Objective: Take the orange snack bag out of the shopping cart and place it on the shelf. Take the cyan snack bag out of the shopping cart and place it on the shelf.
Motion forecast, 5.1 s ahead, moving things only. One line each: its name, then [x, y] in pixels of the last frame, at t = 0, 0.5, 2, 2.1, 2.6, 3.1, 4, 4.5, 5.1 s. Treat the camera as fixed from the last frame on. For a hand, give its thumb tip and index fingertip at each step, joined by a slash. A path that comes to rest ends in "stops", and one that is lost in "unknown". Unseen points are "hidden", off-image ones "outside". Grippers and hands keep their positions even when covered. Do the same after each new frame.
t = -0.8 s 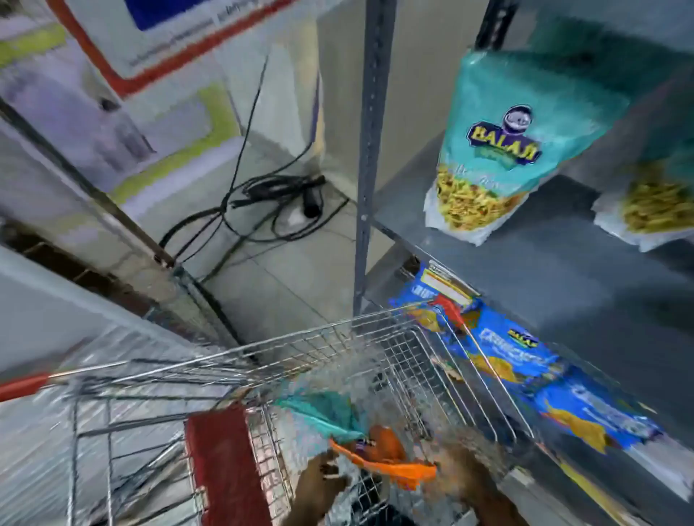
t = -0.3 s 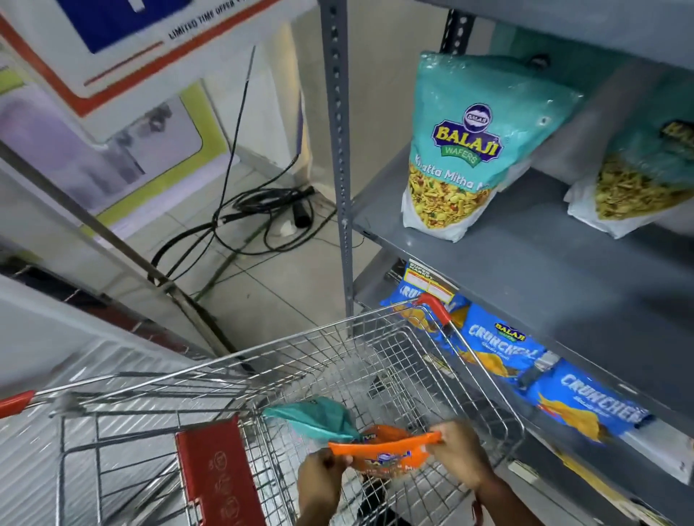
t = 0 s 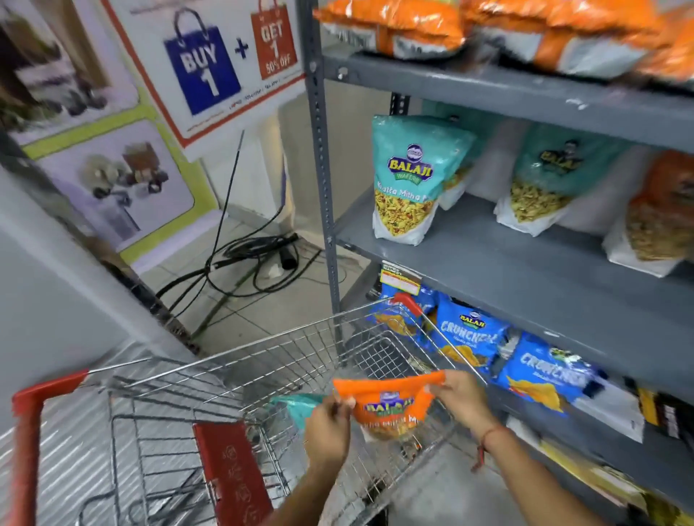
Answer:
orange Balaji Tikha Mitha Mix pouch: [388, 407] [567, 275] outside outside outside stops
cyan Balaji Khatta Mitha Mix pouch: [297, 409] [297, 409] [297, 409] [297, 409] [297, 409] [297, 409] [323, 407] [344, 376] [549, 170]
left hand: [353, 398]/[351, 415] [532, 192]/[531, 221] outside outside outside [402, 244]/[395, 242] [289, 401]/[293, 403] [306, 367]/[306, 372] [481, 97]/[489, 105]
right hand: [425, 393]/[427, 393] outside outside outside outside [519, 267]/[534, 251] [343, 414]/[347, 414] [375, 372]/[372, 374] outside

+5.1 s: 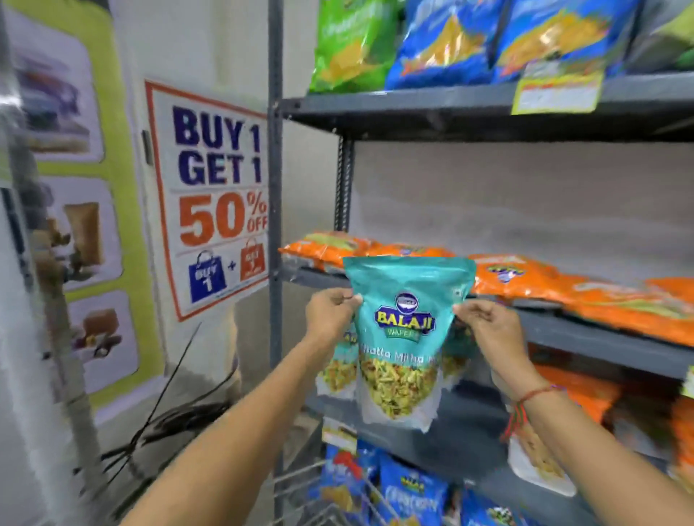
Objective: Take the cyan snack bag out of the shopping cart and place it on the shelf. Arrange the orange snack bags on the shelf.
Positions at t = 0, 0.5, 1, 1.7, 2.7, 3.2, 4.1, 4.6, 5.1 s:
orange Balaji Tikha Mitha Mix pouch: [558, 428] [558, 428] [558, 428] [558, 428] [558, 428] [551, 425] [553, 415] stops
cyan Balaji Khatta Mitha Mix pouch: [402, 338] [454, 318] [437, 377] [445, 382] [439, 380] stops
orange Balaji Tikha Mitha Mix pouch: [683, 434] [683, 434] [683, 434] [683, 434] [683, 434] [683, 434] [683, 434] outside outside
left hand: [360, 301]/[363, 306] [410, 270]/[410, 273] [405, 347]/[407, 348] [437, 393]/[421, 378] [459, 426]/[449, 413] [545, 474]/[518, 446] [671, 514]/[654, 480] [693, 523]/[668, 497] [591, 486]/[576, 458]
right hand: [452, 308]/[452, 313] [513, 282]/[508, 286] [476, 361]/[472, 364] [449, 407]/[462, 394] [491, 434]/[506, 416] [562, 487]/[583, 463] outside outside outside

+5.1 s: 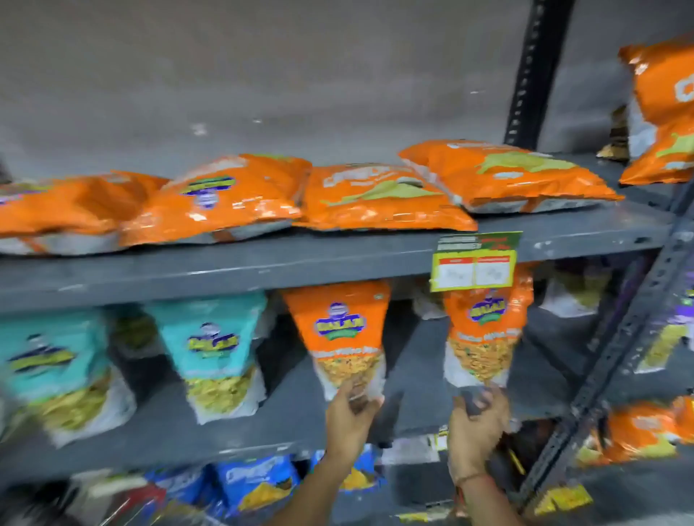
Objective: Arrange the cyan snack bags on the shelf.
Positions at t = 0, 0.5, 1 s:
left hand: [382, 403]/[368, 377] [42, 483]/[21, 466] [53, 447]/[41, 429]
right hand: [456, 401]/[481, 381] [150, 480]/[151, 445] [81, 433]/[101, 395]

